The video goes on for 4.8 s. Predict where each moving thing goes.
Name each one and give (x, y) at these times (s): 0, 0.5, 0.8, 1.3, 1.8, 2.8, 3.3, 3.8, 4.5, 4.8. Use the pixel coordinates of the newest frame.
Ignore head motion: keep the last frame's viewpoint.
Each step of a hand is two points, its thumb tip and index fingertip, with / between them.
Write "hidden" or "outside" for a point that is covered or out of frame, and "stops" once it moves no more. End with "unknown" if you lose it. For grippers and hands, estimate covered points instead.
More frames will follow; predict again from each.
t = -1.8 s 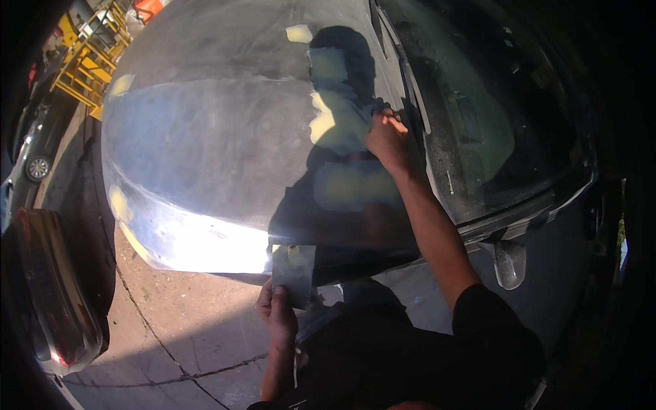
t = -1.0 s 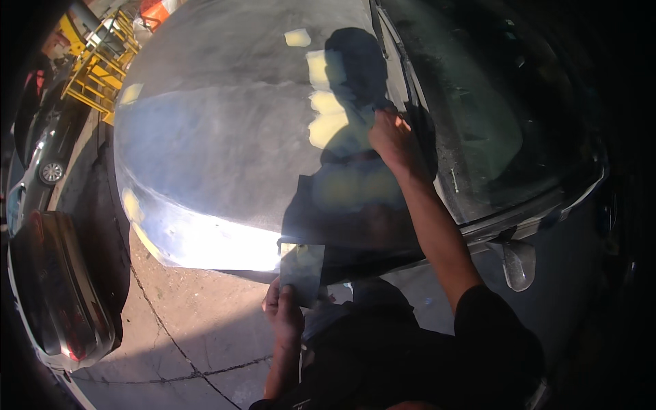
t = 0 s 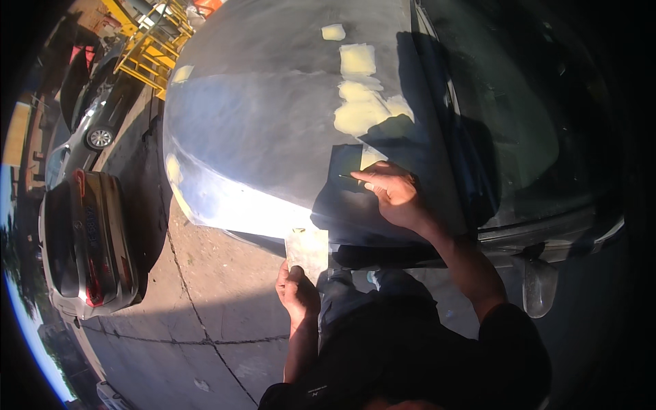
rectangular metal putty scraper: (306, 254) (289, 260) (280, 247) (303, 246) (385, 264) (341, 279) (340, 286) (252, 240) (249, 323) (233, 315)
rectangular metal putty scraper: (375, 162) (349, 116) (347, 125) (345, 209) (432, 245) (392, 260) (340, 251) (285, 267) (229, 322) (210, 340)
left hand: (295, 270)/(300, 251) (275, 269)/(281, 256) (263, 253)/(271, 240) (284, 256)/(293, 241) (365, 263)/(380, 255) (330, 295)/(333, 273) (316, 283)/(333, 275) (252, 261)/(243, 241) (251, 327)/(240, 322) (235, 323)/(222, 312)
right hand: (376, 187)/(356, 175) (357, 134)/(341, 121) (356, 139)/(338, 129) (353, 207)/(343, 194) (433, 216)/(409, 206) (387, 236)/(378, 229) (328, 226)/(311, 221) (292, 240)/(278, 248) (245, 308)/(239, 304) (199, 316)/(195, 309)

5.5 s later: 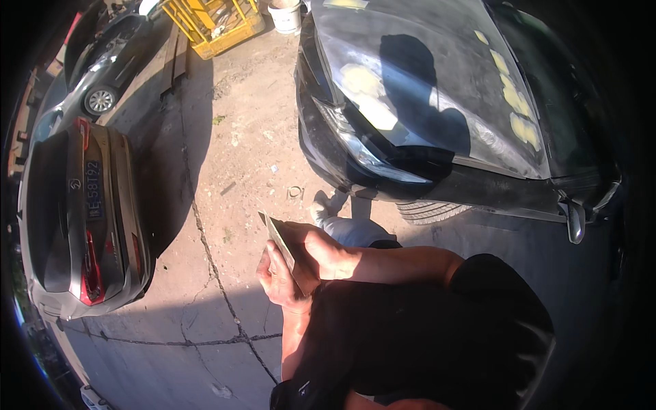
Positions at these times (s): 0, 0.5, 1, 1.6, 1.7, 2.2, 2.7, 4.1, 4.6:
rectangular metal putty scraper: (285, 256) (199, 174) (219, 88) (248, 73) (256, 66) (274, 52) (283, 28) hidden (327, 29)
rectangular metal putty scraper: (296, 252) (207, 145) (239, 66) (248, 91) (258, 90) (275, 72) (281, 60) (288, 7) (302, 50)
left hand: (298, 255)/(268, 246) (206, 183)/(192, 167) (205, 85)/(217, 91) (241, 61)/(246, 73) (247, 56)/(252, 67) (276, 40)/(280, 55) (275, 22)/(279, 27) (282, 17)/(290, 11) (313, 28)/(322, 30)
right hand: (278, 225)/(267, 239) (209, 120)/(203, 129) (239, 73)/(242, 64) (255, 84)/(261, 82) (274, 83)/(280, 82) (294, 59)/(304, 60) (296, 60)/(298, 61) (301, 9)/(302, 9) (314, 59)/(317, 57)

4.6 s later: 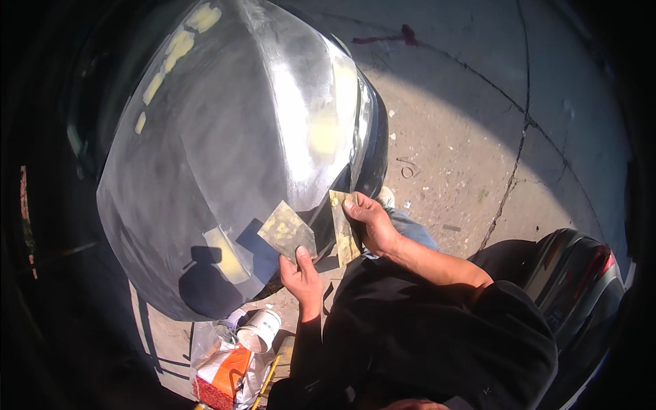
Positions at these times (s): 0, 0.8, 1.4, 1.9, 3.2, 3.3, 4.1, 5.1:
rectangular metal putty scraper: (288, 234) (238, 194) (245, 192) (246, 189) (244, 196) (243, 198) (237, 202) (235, 203)
rectangular metal putty scraper: (346, 225) (358, 77) (357, 71) (353, 66) (362, 71) (362, 67) (357, 105) (363, 76)
left hand: (301, 250)/(293, 240) (243, 198)/(237, 195) (244, 195)/(238, 196) (246, 194)/(242, 195) (244, 202)/(247, 201) (244, 203)/(246, 201) (239, 205)/(237, 198) (237, 203)/(239, 200)
right hand: (347, 201)/(340, 203) (368, 93)/(355, 75) (368, 91)/(348, 70) (353, 84)/(338, 66) (369, 90)/(344, 70) (365, 87)/(341, 67) (348, 129)/(333, 105) (355, 92)/(342, 74)

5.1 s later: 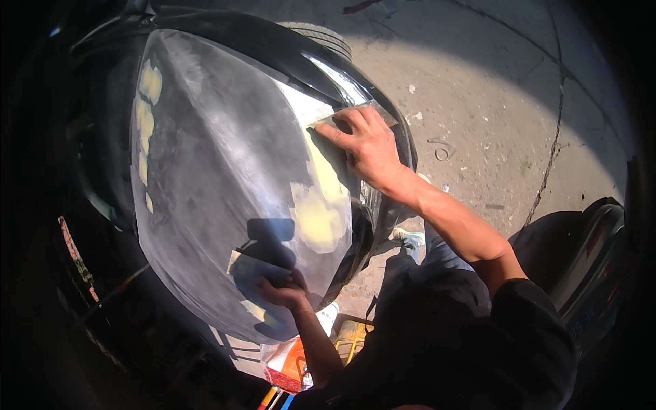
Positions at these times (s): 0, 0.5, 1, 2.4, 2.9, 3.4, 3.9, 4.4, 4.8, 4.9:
rectangular metal putty scraper: (258, 275) (261, 275) (264, 273) (335, 284) (354, 273) (327, 287) (337, 299) (337, 309) (324, 310) (327, 315)
rectangular metal putty scraper: (352, 119) (340, 118) (351, 160) (372, 226) (365, 139) (340, 114) (341, 174) (307, 295) (352, 277) (376, 258)
left hand: (259, 278)/(261, 267) (263, 278)/(261, 270) (265, 278)/(259, 266) (319, 283)/(324, 276) (340, 284)/(356, 278) (319, 302)/(335, 296) (329, 307)/(340, 303) (317, 301)/(321, 287) (319, 315)/(322, 311) (323, 319)/(326, 316)
right hand: (347, 144)/(321, 129) (336, 145)/(308, 127) (345, 187)/(321, 169) (379, 236)/(367, 216) (360, 120)/(355, 103) (344, 134)/(317, 123) (331, 194)/(320, 177) (314, 298)/(297, 281) (358, 277)/(354, 270) (376, 246)/(375, 251)

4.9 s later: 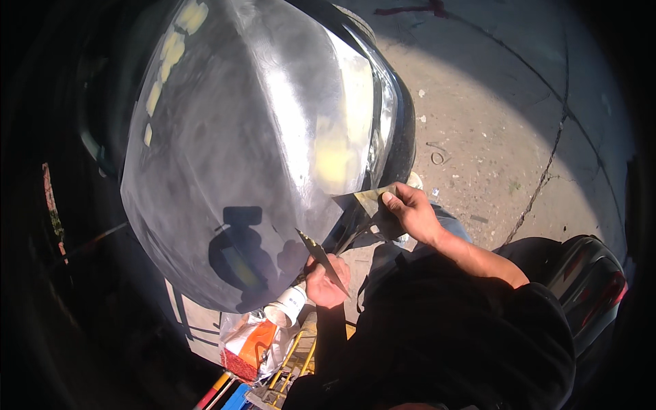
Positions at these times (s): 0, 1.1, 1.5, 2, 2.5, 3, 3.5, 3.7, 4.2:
rectangular metal putty scraper: (323, 262) (325, 322) (328, 316) (335, 312) (333, 279) (334, 248) (337, 243) (337, 237) hidden
rectangular metal putty scraper: (380, 210) (381, 267) (386, 275) (386, 277) (392, 246) (391, 226) (399, 218) (401, 215) (362, 239)
left hand: (317, 267)/(322, 263) (322, 326)/(325, 320) (329, 328)/(327, 317) (336, 325)/(337, 315) (337, 293)/(333, 276) (336, 263)/(331, 252) (339, 256)/(335, 253) (342, 251)/(339, 247) (369, 255)/(359, 247)
right hand: (383, 196)/(380, 203) (379, 257)/(375, 256) (384, 264)/(379, 261) (385, 263)/(379, 260) (391, 232)/(387, 232) (392, 217)/(388, 217) (399, 211)/(397, 213) (403, 207)/(398, 208) (365, 217)/(356, 216)

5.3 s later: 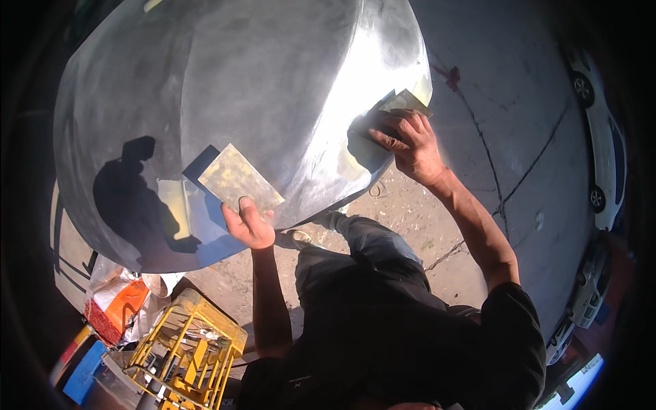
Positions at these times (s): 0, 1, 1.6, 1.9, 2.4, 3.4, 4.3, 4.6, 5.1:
rectangular metal putty scraper: (402, 112) (397, 132) (381, 121) (392, 151) (381, 141) (395, 134) (393, 103) (394, 115) (403, 125)
right hand: (397, 144)/(369, 131) (394, 164)/(372, 151) (379, 155)/(353, 142) (391, 181)/(370, 168) (383, 175)/(356, 164) (395, 164)/(370, 154) (395, 131)/(370, 125) (396, 139)/(368, 132) (405, 149)/(380, 143)

